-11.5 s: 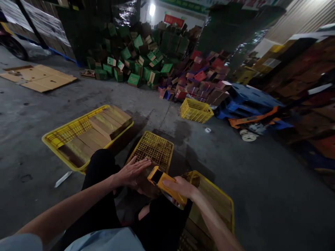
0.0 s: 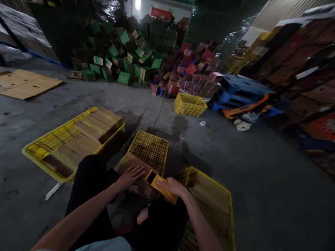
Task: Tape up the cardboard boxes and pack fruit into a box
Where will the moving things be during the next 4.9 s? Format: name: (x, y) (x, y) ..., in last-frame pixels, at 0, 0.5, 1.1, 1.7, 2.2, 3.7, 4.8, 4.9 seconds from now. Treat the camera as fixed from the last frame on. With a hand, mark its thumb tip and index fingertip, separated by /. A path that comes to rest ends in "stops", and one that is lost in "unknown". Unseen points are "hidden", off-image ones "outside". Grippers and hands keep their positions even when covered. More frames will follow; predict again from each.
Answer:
orange tape dispenser: (161, 186) (162, 188) (165, 189) (167, 190) (173, 193) (166, 190) (166, 191) (161, 185)
small brown cardboard box: (136, 175) (135, 174) (135, 173) (135, 172) (136, 172) (139, 175) (138, 183) (137, 181)
left hand: (138, 185)/(145, 172) (144, 194)/(149, 176) (145, 193)/(151, 176) (147, 194)/(154, 177) (147, 195)/(154, 178) (132, 160)/(129, 154) (127, 163)/(132, 160) (130, 166)/(136, 159)

